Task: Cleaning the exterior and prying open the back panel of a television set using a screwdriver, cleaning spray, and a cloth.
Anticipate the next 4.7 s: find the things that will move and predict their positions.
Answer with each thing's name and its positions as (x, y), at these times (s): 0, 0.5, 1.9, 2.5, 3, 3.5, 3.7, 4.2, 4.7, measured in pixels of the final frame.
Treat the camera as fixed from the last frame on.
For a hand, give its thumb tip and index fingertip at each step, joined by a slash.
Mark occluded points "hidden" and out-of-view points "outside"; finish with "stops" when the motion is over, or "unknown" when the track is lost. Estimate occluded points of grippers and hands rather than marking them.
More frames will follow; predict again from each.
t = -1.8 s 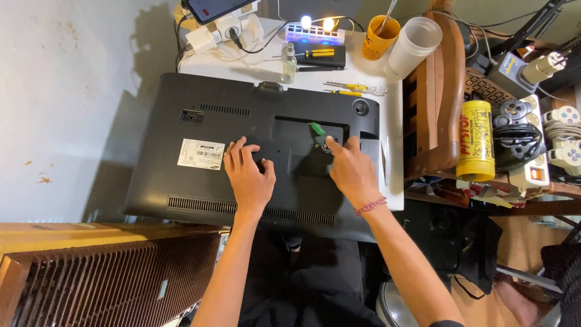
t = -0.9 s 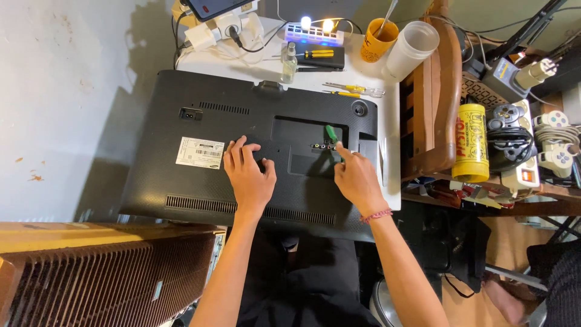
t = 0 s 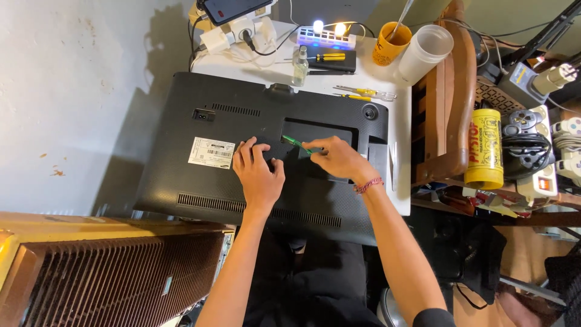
green toothbrush: (302, 146) (315, 155) (339, 158) (326, 147) (340, 183) (357, 168) (359, 171) (361, 178) (363, 169)
right hand: (317, 157)/(304, 150) (330, 172)/(316, 162) (350, 184)/(341, 164) (337, 171)/(327, 148) (361, 203)/(343, 188) (375, 190)/(360, 171) (378, 191)/(361, 174) (379, 200)/(362, 185) (380, 192)/(364, 174)

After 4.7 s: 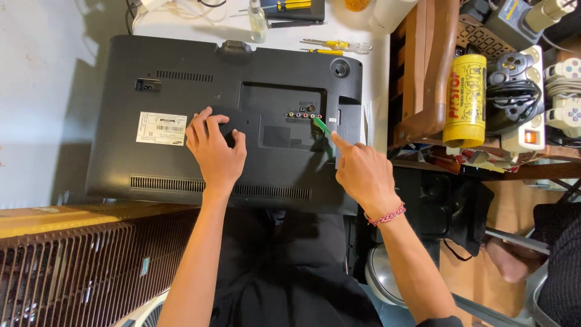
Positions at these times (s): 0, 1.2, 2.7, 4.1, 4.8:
green toothbrush: (330, 134) (330, 158) (365, 116) (357, 116) (350, 80)
left hand: (231, 133)/(227, 124) (232, 132)/(228, 125) (283, 140)/(286, 131) (336, 147)/(333, 128) (336, 148)/(333, 128)
right hand: (349, 159)/(333, 140) (346, 186)/(334, 164) (364, 138)/(361, 114) (357, 142)/(356, 117) (355, 102)/(350, 81)

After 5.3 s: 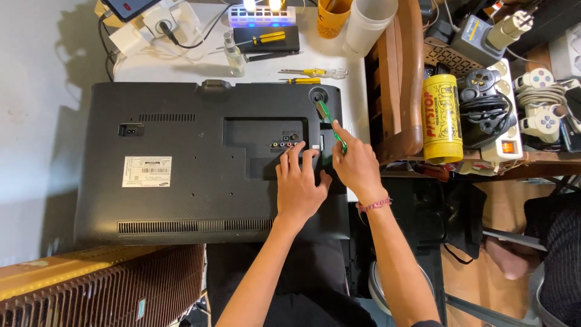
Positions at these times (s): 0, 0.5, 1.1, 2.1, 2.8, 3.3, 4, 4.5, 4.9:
green toothbrush: (332, 124) (343, 105) (331, 133) (339, 140) (336, 160) (336, 161) (340, 174) (337, 166) (343, 195)
left hand: (320, 174)/(315, 156) (321, 172)/(316, 156) (321, 175)/(316, 157) (320, 172)/(316, 158) (298, 174)/(309, 159) stops
right hand: (341, 146)/(333, 123) (344, 125)/(340, 105) (338, 157)/(333, 133) (342, 161)/(336, 139) (343, 177)/(334, 158) (343, 182)/(334, 162) (347, 190)/(335, 172) (345, 182)/(336, 166) (356, 214)/(342, 197)

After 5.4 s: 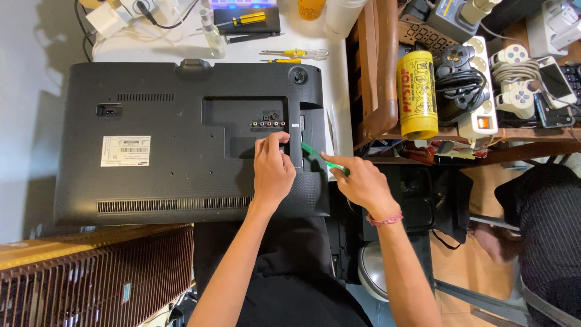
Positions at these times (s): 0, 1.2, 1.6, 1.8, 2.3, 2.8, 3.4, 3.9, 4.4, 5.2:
green toothbrush: (324, 158) (330, 176) (325, 137) (325, 148) (327, 169) (329, 178) (317, 196) (309, 204) (322, 210) (281, 208)
left hand: (278, 154)/(289, 139) (277, 155)/(287, 139) (278, 154)/(287, 139) (278, 154)/(287, 139) (281, 154)/(288, 142) (279, 169)/(284, 161) (257, 203)/(263, 189) (258, 211)/(264, 192) (259, 213)/(265, 193) (256, 215)/(260, 195)
right hand: (335, 173)/(322, 160) (347, 186)/(336, 177) (336, 149)/(330, 140) (333, 160)/(327, 151) (339, 183)/(332, 173) (339, 192)/(330, 178) (330, 214)/(319, 191) (319, 224)/(310, 201) (331, 232)/(322, 209) (300, 233)/(282, 209)

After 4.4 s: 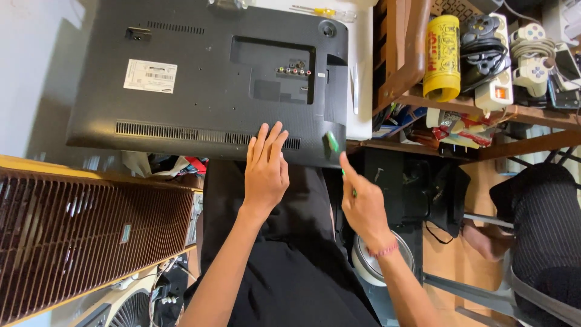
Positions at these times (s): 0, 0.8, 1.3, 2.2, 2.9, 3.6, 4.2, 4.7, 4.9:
green toothbrush: (340, 158) (301, 151) (293, 160) (295, 158) (293, 158) (309, 141) (306, 131) (314, 120) (286, 144)
left hand: (279, 153)/(288, 133) (276, 154)/(283, 134) (254, 167)/(250, 135) stops
right hand: (347, 181)/(341, 155) (316, 178)/(303, 151) (309, 185)/(296, 160) (308, 177)/(295, 154) (306, 177)/(294, 154) (316, 160)/(306, 141) (311, 148)/(300, 128) (325, 140)/(312, 119) (299, 156)/(285, 143)

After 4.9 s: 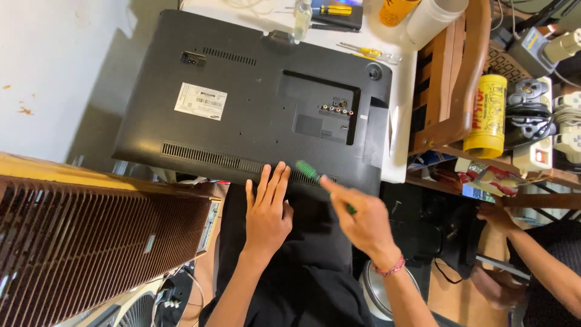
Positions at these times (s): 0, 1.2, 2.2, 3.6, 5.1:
green toothbrush: (324, 183) (300, 187) (301, 175) (290, 160) (252, 170)
left hand: (283, 202)/(289, 169) (272, 214)/(261, 176) (262, 210)/(257, 177) (260, 211)/(256, 178) (237, 199)/(227, 173)
right hand: (335, 197)/(323, 183) (311, 195)/(298, 184) (312, 193)/(304, 173) (302, 175)/(294, 158) (266, 180)/(256, 169)

